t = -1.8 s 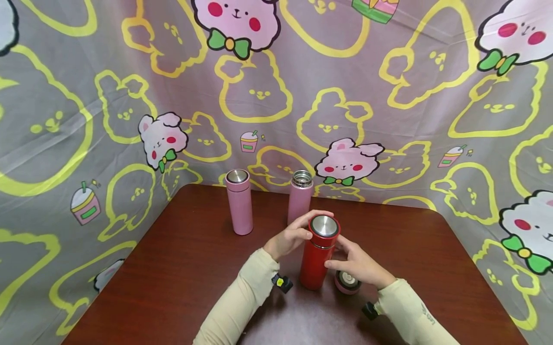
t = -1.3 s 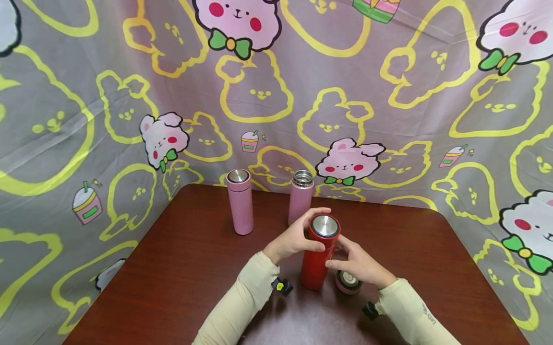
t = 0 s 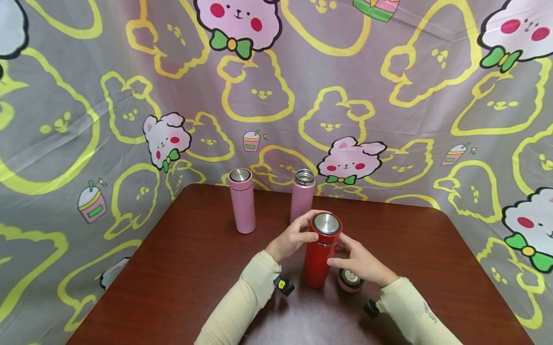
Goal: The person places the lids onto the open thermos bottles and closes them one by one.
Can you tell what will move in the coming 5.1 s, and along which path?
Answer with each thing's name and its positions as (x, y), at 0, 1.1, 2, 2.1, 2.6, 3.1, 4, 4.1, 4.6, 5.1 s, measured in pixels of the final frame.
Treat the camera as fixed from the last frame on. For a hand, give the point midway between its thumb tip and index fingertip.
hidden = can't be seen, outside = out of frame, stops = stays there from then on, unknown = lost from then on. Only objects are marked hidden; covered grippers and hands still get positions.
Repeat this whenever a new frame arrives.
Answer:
left hand: (325, 224) (314, 220) (323, 228) stops

